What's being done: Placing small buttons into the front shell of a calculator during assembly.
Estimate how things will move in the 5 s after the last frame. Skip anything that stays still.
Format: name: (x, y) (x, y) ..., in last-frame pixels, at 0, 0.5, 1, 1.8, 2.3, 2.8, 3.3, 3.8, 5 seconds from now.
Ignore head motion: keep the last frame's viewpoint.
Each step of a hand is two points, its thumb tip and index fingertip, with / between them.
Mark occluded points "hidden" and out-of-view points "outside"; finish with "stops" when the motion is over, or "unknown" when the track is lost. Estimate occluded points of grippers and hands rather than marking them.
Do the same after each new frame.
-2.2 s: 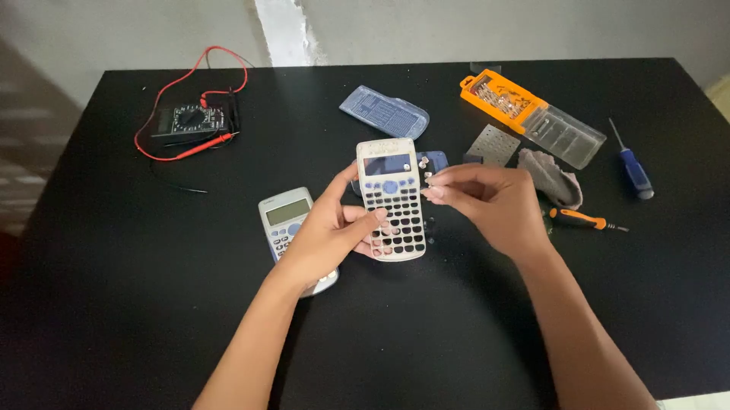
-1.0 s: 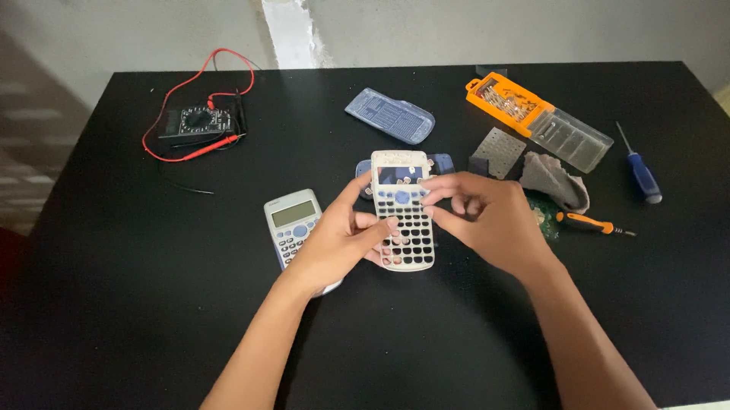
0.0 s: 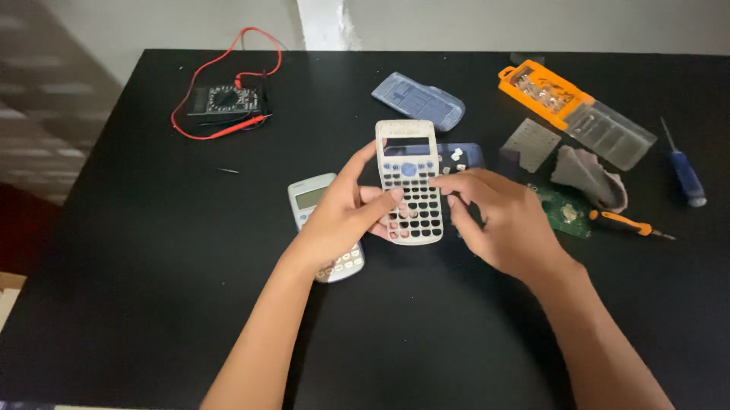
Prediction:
white calculator front shell: (409, 182) (387, 168) (373, 161) (365, 176) (360, 170) (335, 193) (317, 189) (319, 187) (368, 210)
small black calculator button: hidden hidden hidden hidden hidden hidden hidden (437, 203) (397, 197)
left hand: (400, 194)/(387, 139) (359, 162)/(368, 133) (349, 147)/(355, 147) (328, 131)/(338, 137) (316, 128)/(333, 132) (307, 121)/(342, 126) (275, 128)/(310, 124) (273, 123)/(312, 120) (334, 131)/(375, 136)
right hand: (455, 194)/(433, 184) (423, 191)/(407, 168) (407, 179)/(392, 161) (408, 188)/(388, 173) (405, 200)/(388, 201) (367, 234)/(357, 236) (510, 172)/(500, 170) (444, 206)/(438, 200) (405, 202)/(396, 190)

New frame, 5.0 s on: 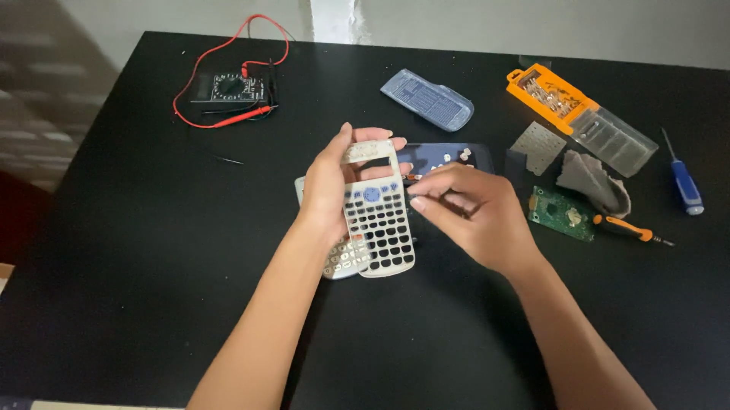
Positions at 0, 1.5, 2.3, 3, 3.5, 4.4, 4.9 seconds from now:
white calculator front shell: (378, 208) (333, 184) (300, 178) (308, 183) (306, 179) (381, 216) (387, 217)
small black calculator button: hidden hidden hidden hidden (413, 210) (417, 206) (398, 220)
left hand: (346, 127)/(388, 134) (284, 114)/(328, 109) (248, 113)/(290, 106) (263, 116)/(301, 113) (257, 114)/(297, 109) (352, 134)/(393, 143) (357, 134)/(396, 142)
right hand: (418, 202)/(410, 190) (416, 202)/(396, 187) (449, 190)/(448, 181) (436, 213)/(432, 207) (422, 213)/(418, 204) (423, 215)/(417, 200) (409, 220)/(402, 215)

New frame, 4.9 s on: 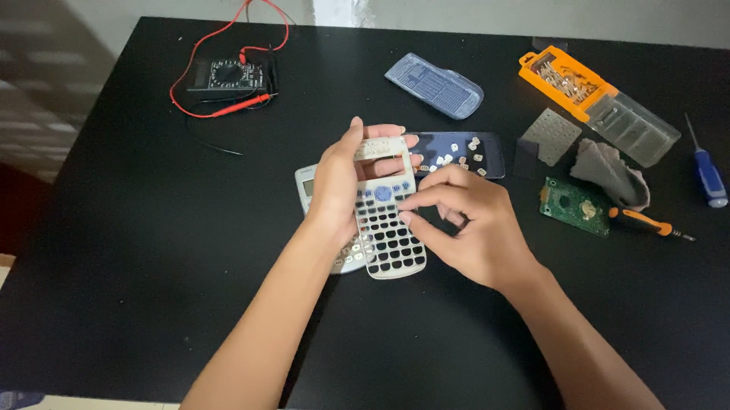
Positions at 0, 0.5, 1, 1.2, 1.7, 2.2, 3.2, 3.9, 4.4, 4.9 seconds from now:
white calculator front shell: (389, 207) (383, 204) (307, 167) (291, 165) (300, 169) (310, 174) (292, 166) (364, 197) (392, 211) (394, 211)
small black calculator button: (418, 234) (418, 234) (418, 234) (418, 234) (418, 234) (418, 234) (419, 222) (430, 201) (405, 215) hidden
left hand: (357, 120)/(399, 128) (347, 118)/(394, 125) (254, 102)/(295, 93) (235, 104)/(276, 94) (247, 102)/(288, 96) (261, 106)/(302, 102) (237, 101)/(280, 93) (328, 112)/(373, 117) (362, 122)/(407, 133) (364, 124)/(407, 134)
right hand: (411, 210)/(404, 206) (412, 212)/(397, 213) (433, 188)/(427, 191) (437, 189)/(435, 192) (463, 186)/(463, 182) (445, 200)/(444, 198) (422, 218)/(417, 220) (439, 206)/(427, 189) (416, 216)/(408, 210) (409, 224)/(401, 208)

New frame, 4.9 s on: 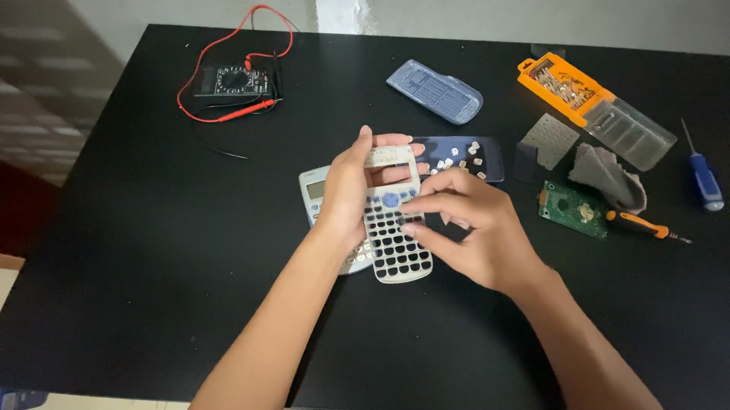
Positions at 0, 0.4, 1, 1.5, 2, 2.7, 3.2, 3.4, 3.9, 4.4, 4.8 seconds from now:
white calculator front shell: (396, 213) (397, 215) (393, 212) (345, 181) (294, 163) (305, 167) (299, 165) (301, 167) (312, 171) (318, 172) (355, 183)
small black calculator button: (400, 214) (400, 214) (400, 214) (400, 214) (400, 214) (400, 214) (400, 214) (400, 214) (400, 214) (402, 215) (424, 205)
left hand: (367, 128)/(409, 138) (368, 130)/(410, 140) (361, 128)/(405, 138) (300, 105)/(344, 110) (233, 106)/(275, 94) (250, 104)/(290, 98) (242, 101)/(284, 95) (244, 104)/(286, 96) (263, 108)/(301, 99) (262, 109)/(304, 101) (305, 108)/(350, 108)
right hand: (411, 226)/(403, 210) (408, 224)/(397, 221) (424, 223)/(405, 225) (420, 221)/(412, 194) (461, 185)/(458, 170) (498, 185)/(491, 171) (487, 196)/(477, 180) (490, 195)/(480, 180) (462, 197)/(458, 191) (406, 213)/(407, 214) (429, 209)/(426, 201)

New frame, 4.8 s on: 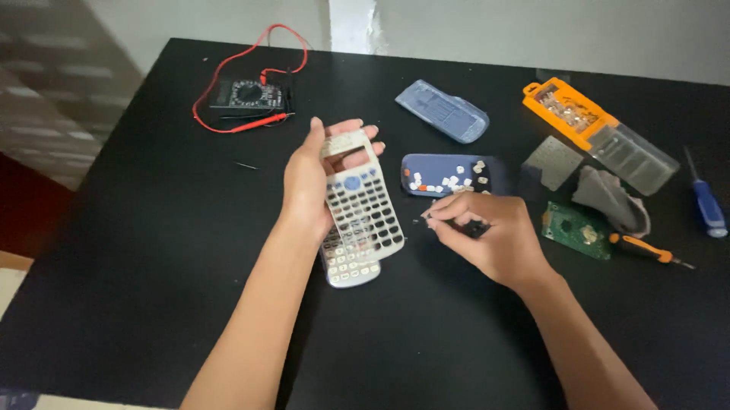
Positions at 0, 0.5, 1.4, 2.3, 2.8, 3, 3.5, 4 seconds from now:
white calculator front shell: (360, 195) (402, 223) (410, 231) (411, 232) (406, 228) (404, 227) (359, 199) (364, 202)
small black calculator button: (428, 218) (429, 218) (411, 227) hidden hidden hidden hidden hidden
left hand: (315, 121)/(358, 122) (371, 139)/(414, 150) (383, 144)/(425, 158) (384, 147)/(425, 161) (377, 146)/(417, 157) (375, 147)/(416, 157) (314, 130)/(356, 129) (323, 133)/(364, 133)
right hand: (432, 222)/(430, 214) (435, 225)/(428, 215) (424, 238)/(412, 221) (417, 242)/(404, 242) (419, 257)/(399, 235) (442, 243)/(415, 220) (507, 230)/(496, 223) (477, 225)/(473, 223)

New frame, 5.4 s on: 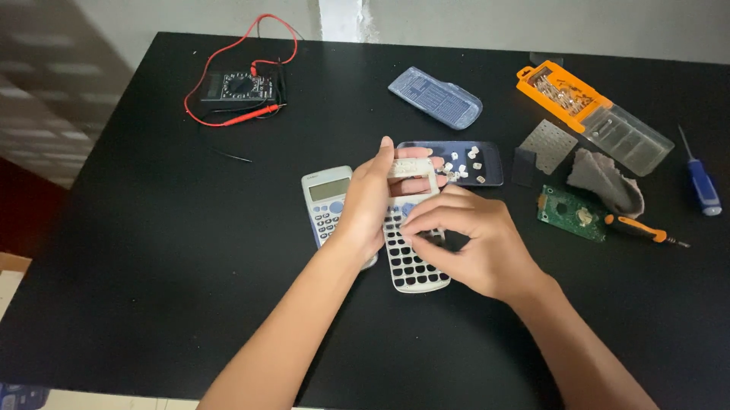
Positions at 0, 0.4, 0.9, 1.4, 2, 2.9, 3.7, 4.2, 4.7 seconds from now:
white calculator front shell: (415, 224) (412, 224) (405, 219) (353, 188) (388, 210) (409, 224) (405, 219) (387, 201) (322, 168)
small black calculator button: hidden hidden hidden (486, 208) (457, 203) (409, 232) hidden hidden hidden
left hand: (385, 139)/(428, 152) (383, 139)/(425, 151) (374, 134)/(418, 145) (307, 117)/(349, 116) (352, 132)/(396, 139) (381, 137)/(423, 150) (365, 142)/(409, 148) (339, 125)/(387, 130) (254, 108)/(301, 100)
right hand: (407, 236)/(398, 237) (411, 236)/(402, 236) (425, 224)/(408, 222) (497, 213)/(490, 205) (460, 206)/(456, 194) (423, 239)/(411, 227) (402, 237)/(390, 241) (439, 209)/(421, 199) (452, 181)/(444, 180)

